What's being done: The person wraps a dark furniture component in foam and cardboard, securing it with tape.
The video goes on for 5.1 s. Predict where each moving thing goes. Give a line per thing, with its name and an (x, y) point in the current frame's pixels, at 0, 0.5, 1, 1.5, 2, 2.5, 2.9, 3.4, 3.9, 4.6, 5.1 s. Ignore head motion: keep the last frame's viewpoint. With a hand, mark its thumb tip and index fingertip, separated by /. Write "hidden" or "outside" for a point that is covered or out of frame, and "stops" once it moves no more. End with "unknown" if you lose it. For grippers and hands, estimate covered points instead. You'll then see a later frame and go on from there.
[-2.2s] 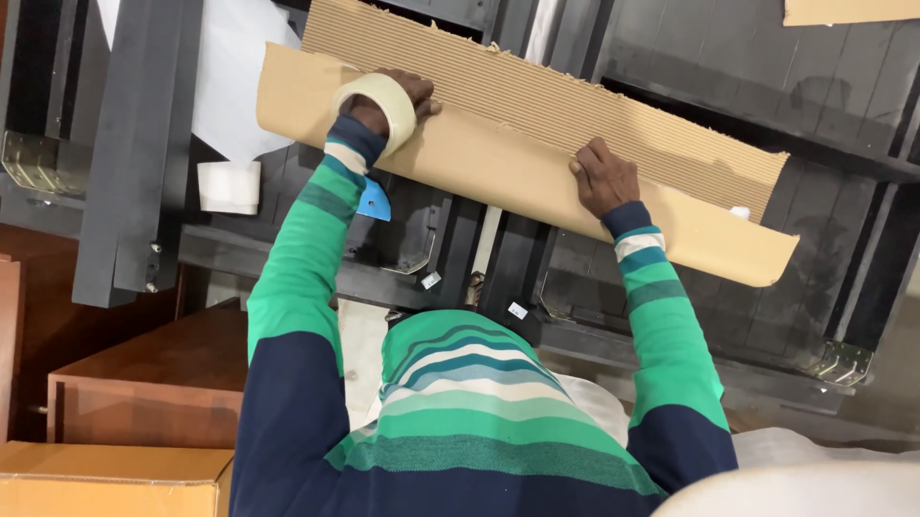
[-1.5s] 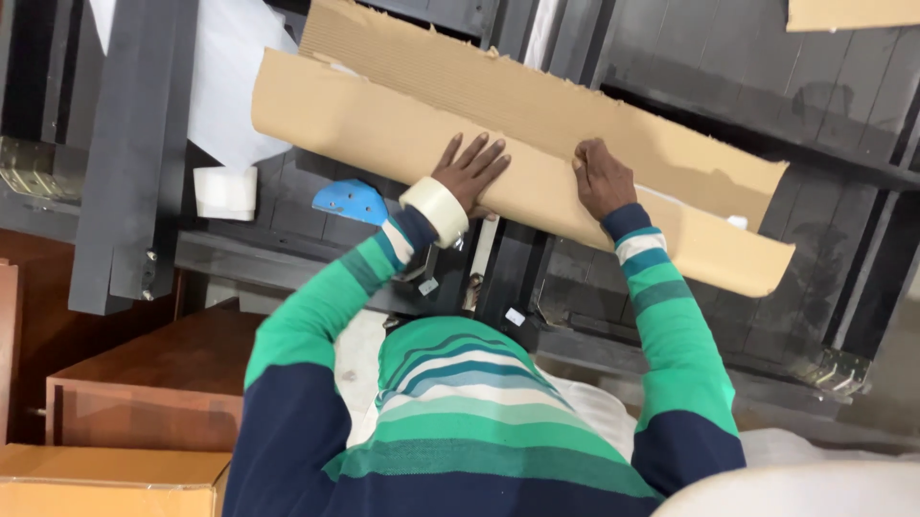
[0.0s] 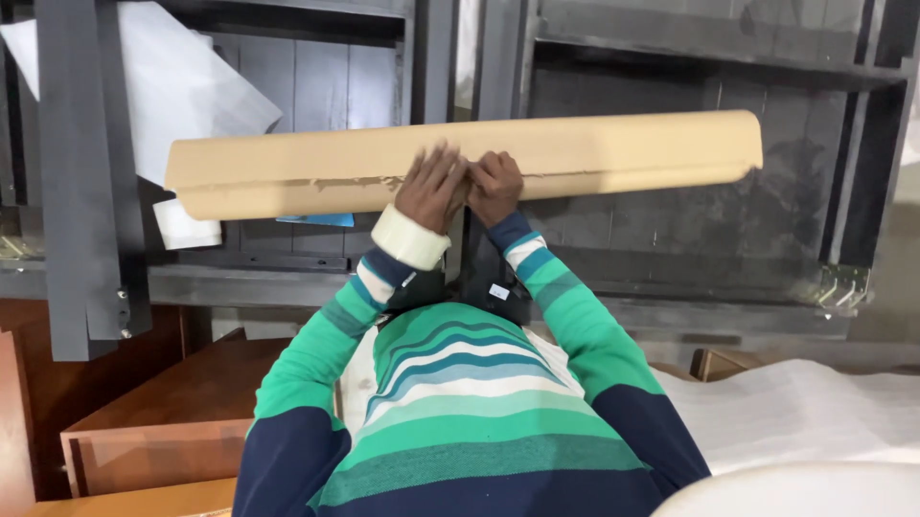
long cardboard-wrapped furniture part: (463, 164) (469, 161) (467, 157) (430, 170) (411, 178) (397, 176) (392, 176) (385, 184) (391, 181) (395, 176) (411, 175)
roll of clear tape: (411, 238) (408, 237) (430, 193) (530, 94) (552, 98) (560, 93) (562, 94) (564, 214) (566, 225) (562, 229) (573, 237)
left hand: (458, 199)/(452, 167) (451, 228)/(455, 157) (485, 184)/(482, 136) (566, 87)/(582, 67) (522, 37)/(548, 48) (540, 50)/(550, 52) (540, 58)/(550, 56) (551, 77)/(546, 88) (551, 118)/(542, 120) (546, 191)/(546, 186) (530, 210)/(545, 173)
right hand: (471, 172)/(464, 162) (557, 103)/(564, 80) (545, 115)/(552, 93) (513, 132)/(544, 112) (528, 132)/(566, 117) (567, 128)/(584, 98) (565, 127)/(586, 98) (548, 212)/(584, 169) (558, 225)/(575, 207) (555, 231)/(567, 215) (592, 221)/(581, 218)

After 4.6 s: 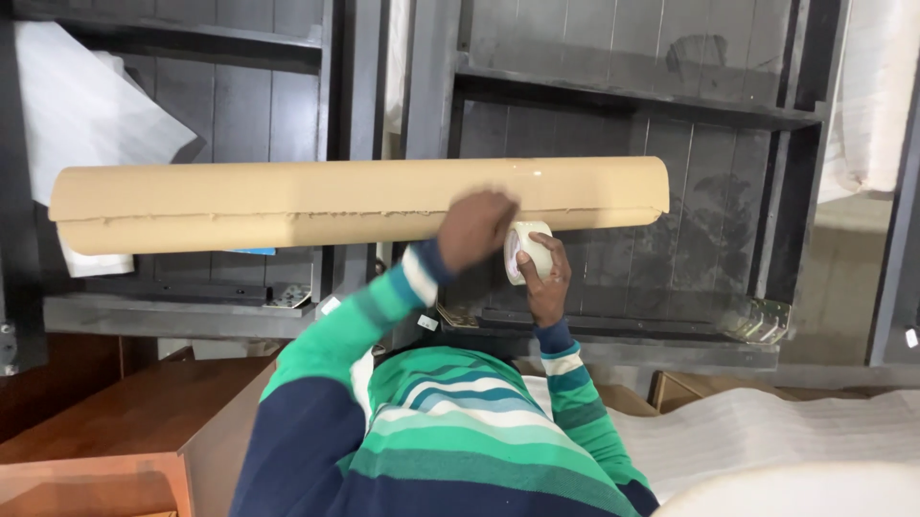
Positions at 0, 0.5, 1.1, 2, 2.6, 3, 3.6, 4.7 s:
long cardboard-wrapped furniture part: (362, 201) (379, 199) (351, 199) (360, 210) (380, 213) (380, 214) (381, 212) (387, 208)
roll of clear tape: (528, 253) (539, 261) (516, 264) (506, 272) (513, 281) hidden hidden (545, 148)
left hand: (511, 216)/(511, 211) (497, 234)/(510, 199) (500, 235)/(504, 216) (509, 234)/(510, 168) (527, 222)/(511, 212) (529, 223)/(519, 209) (531, 230)/(526, 208) (509, 241)/(519, 166)
right hand: (521, 254)/(532, 239) (556, 245)/(545, 242) (518, 238)/(514, 237) (507, 250)/(501, 245) (511, 278)/(508, 270) (517, 250)/(517, 237) (529, 174)/(531, 163) (543, 112)/(542, 106)

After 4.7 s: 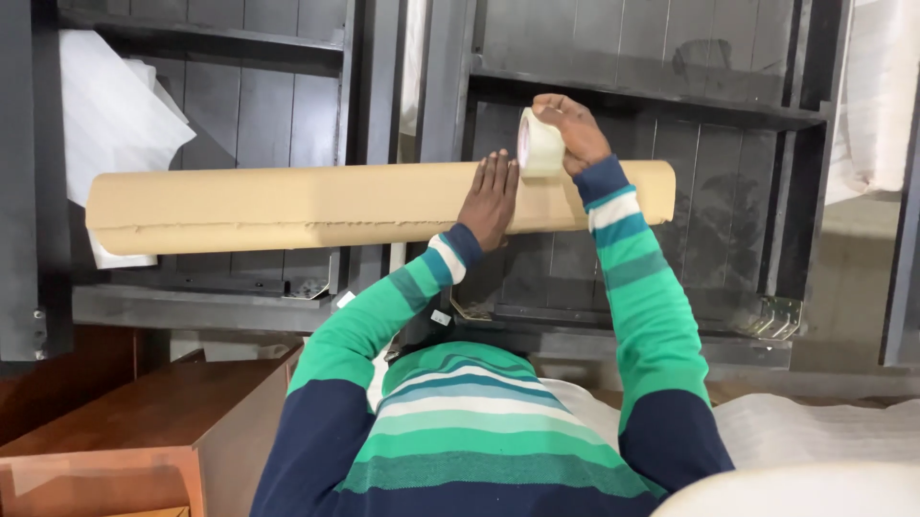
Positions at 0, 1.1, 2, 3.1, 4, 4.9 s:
long cardboard-wrapped furniture part: (381, 204) (405, 195) (390, 189) (396, 193) (400, 168) (469, 159)
roll of clear tape: (540, 142) (537, 231) (536, 246) (532, 263) (378, 263) (325, 226)
left hand: (504, 237)/(513, 161) (521, 210)/(527, 146) (557, 215)/(554, 206) (466, 234)/(465, 211) (308, 198)/(302, 145) (348, 115)/(333, 98)
right hand: (538, 106)/(537, 100) (533, 227)/(544, 212) (544, 220)/(545, 222) (537, 257)/(537, 242) (381, 260)/(383, 242) (314, 217)/(327, 196)

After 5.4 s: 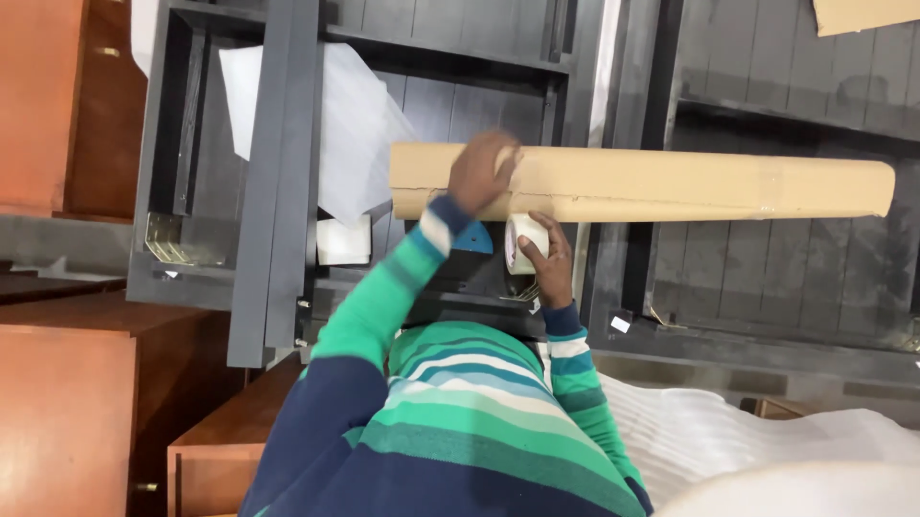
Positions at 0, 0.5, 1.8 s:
long cardboard-wrapped furniture part: (640, 185) (621, 191) (613, 199)
left hand: (519, 155)/(514, 148) (492, 211)/(494, 204) (507, 200)/(500, 185)

